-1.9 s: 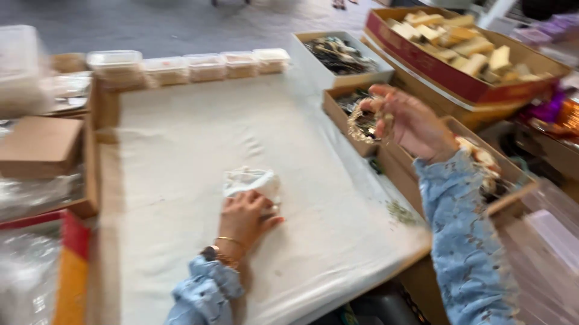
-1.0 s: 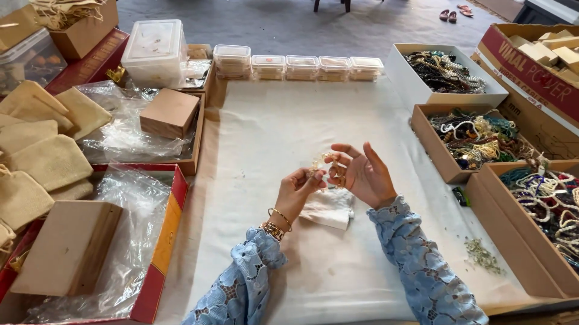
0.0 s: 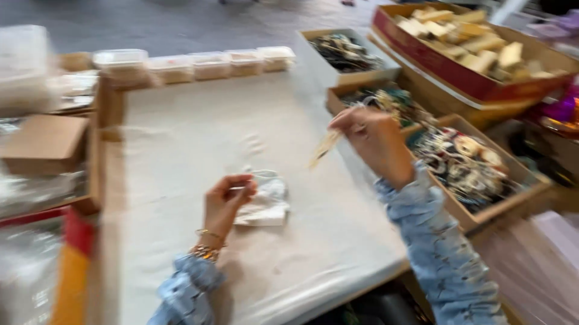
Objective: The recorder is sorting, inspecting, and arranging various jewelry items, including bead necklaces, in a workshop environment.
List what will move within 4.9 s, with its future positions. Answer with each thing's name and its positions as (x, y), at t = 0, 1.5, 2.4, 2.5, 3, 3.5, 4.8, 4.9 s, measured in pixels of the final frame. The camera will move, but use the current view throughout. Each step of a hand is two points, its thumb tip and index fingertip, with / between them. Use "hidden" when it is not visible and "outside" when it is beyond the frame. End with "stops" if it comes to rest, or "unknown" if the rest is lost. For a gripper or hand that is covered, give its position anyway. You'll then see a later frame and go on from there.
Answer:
turquoise multi-strand bead necklace: hidden (438, 68) (365, 164) (401, 128) (275, 97) (226, 125) (226, 131) (229, 131)
left hand: (250, 186)/(249, 178) (244, 180)/(247, 179) (249, 182)/(252, 180) (247, 181)/(252, 180) (232, 178)/(237, 178) (235, 143)/(228, 129) (217, 107)/(221, 101) (221, 110)/(222, 100)
right hand: (340, 130)/(333, 125) outside (399, 135)/(407, 132) (405, 105)/(412, 105) (303, 45)/(302, 53) (239, 94)/(237, 95) (234, 99)/(238, 98) (243, 90)/(248, 90)

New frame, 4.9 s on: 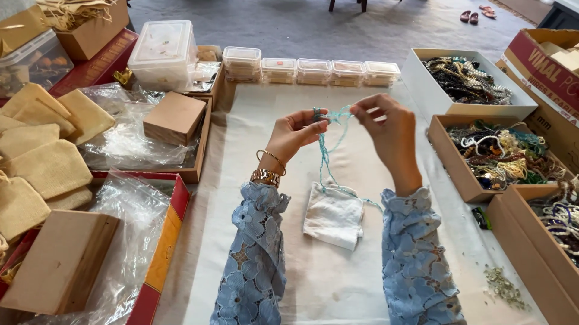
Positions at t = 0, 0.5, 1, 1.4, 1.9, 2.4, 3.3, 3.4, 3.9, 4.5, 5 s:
turquoise multi-strand bead necklace: (326, 144) (348, 159) (328, 171) (327, 169) (325, 126) (318, 126) (328, 161) (334, 162) (334, 117) (324, 124) (296, 169)
left hand: (322, 123)/(324, 112) (289, 135)/(288, 131) (336, 123)/(336, 105) (325, 111)/(312, 85) (247, 81)/(225, 68) (198, 84)/(183, 79) (265, 100)/(259, 96) (270, 110)/(263, 105) (232, 111)/(230, 108) (220, 100)/(219, 100) (263, 90)/(256, 86)
right hand: (353, 107)/(357, 108) (397, 89)/(397, 93) (340, 110)/(342, 112) (329, 119)/(322, 110) (337, 131)/(330, 125) (366, 126)/(360, 126) (377, 119)/(374, 104) (389, 115)/(389, 96) (482, 92)/(467, 77) (422, 109)/(437, 91) (350, 170)/(349, 160)

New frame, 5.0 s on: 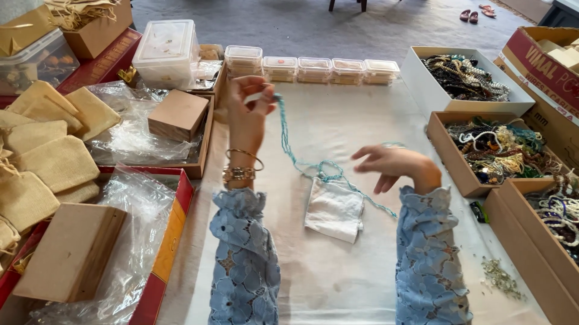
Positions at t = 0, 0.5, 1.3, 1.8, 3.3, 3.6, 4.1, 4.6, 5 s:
turquoise multi-strand bead necklace: (303, 165) (307, 159) (335, 161) (333, 161) (332, 157) (331, 156) (331, 158) (332, 160) (337, 166)
left hand: (271, 87)/(264, 83) (301, 90)/(293, 81) (316, 132)/(306, 129) (333, 136)/(324, 134) (341, 122)/(336, 119) (338, 120)/(335, 118) (335, 121)/(333, 120) (336, 116)/(330, 116) (333, 112)/(316, 102)
right hand: (356, 167)/(355, 157) (320, 179)/(308, 152) (333, 144)/(333, 135) (332, 138)/(337, 132) (343, 119)/(345, 115) (344, 118)/(345, 114) (343, 117)/(344, 114) (346, 114)/(354, 107) (351, 118)/(354, 111)

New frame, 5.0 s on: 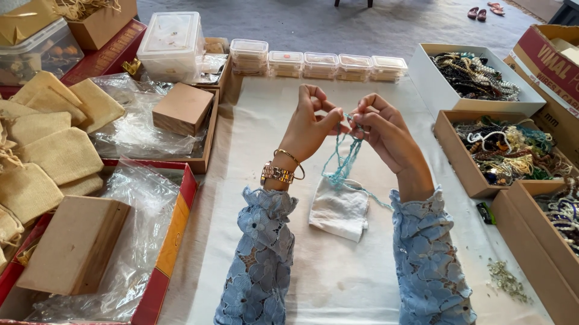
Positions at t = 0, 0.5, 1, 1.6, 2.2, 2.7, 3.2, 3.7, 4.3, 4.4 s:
turquoise multi-strand bead necklace: (343, 164) (352, 164) (361, 161) (388, 176) (376, 184) (373, 182) (341, 171) (354, 164) (347, 113) (343, 114)
left hand: (341, 109)/(324, 98) (344, 130)/(336, 119) (322, 124)/(310, 131) (296, 101)/(288, 106) (374, 164)/(367, 163) (368, 170)/(366, 162) (333, 118)/(334, 114) (327, 102)/(329, 99) (241, 81)/(240, 79) (229, 84)/(228, 82)
right hand: (359, 115)/(362, 109) (389, 104)/(393, 91) (441, 84)/(415, 60) (415, 95)/(410, 84) (412, 93)/(385, 68) (429, 84)/(399, 62) (367, 124)/(369, 116) (347, 119)/(337, 118) (380, 119)/(373, 116) (384, 120)/(379, 119)

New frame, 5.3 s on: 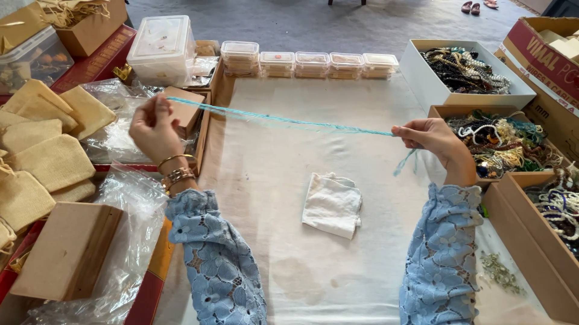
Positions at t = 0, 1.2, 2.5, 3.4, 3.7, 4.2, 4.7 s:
turquoise multi-strand bead necklace: (294, 121) (282, 126) (333, 150) (339, 150) (339, 151) (334, 159) (345, 134)
left hand: (164, 95)/(165, 96) (124, 114)/(126, 115) (338, 111)/(337, 110) (344, 107)/(337, 98) (347, 109)/(333, 90) (355, 123)/(342, 101) (353, 126)/(361, 130)
right hand: (394, 131)/(398, 136) (428, 128)/(425, 124) (344, 116)/(346, 108) (346, 118)/(347, 105) (346, 121)/(346, 107) (354, 118)/(355, 110) (382, 108)/(382, 98)

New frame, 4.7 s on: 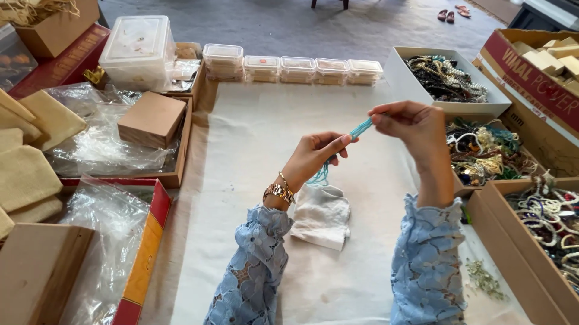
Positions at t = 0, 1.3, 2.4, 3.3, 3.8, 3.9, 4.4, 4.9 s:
turquoise multi-strand bead necklace: (339, 146) (330, 123) (337, 132) (330, 158) (328, 160) (328, 160) (327, 158) (318, 163)
folded white cloth: (322, 217) (322, 217) (322, 217) (322, 217) (322, 217) (322, 217) (316, 202) (335, 152)
left hand: (347, 138)/(354, 142) (256, 124)/(259, 120) (270, 134)/(271, 130) (282, 166)/(280, 162) (285, 168)/(285, 167) (285, 169)/(283, 168) (284, 168)/(284, 163) (284, 171)/(281, 169)
right hand: (376, 121)/(376, 111) (409, 119)/(410, 111) (404, 126)/(406, 119) (380, 148)/(381, 142) (373, 151)/(372, 147) (372, 152)/(372, 149) (298, 223)/(297, 187) (333, 165)/(321, 154)

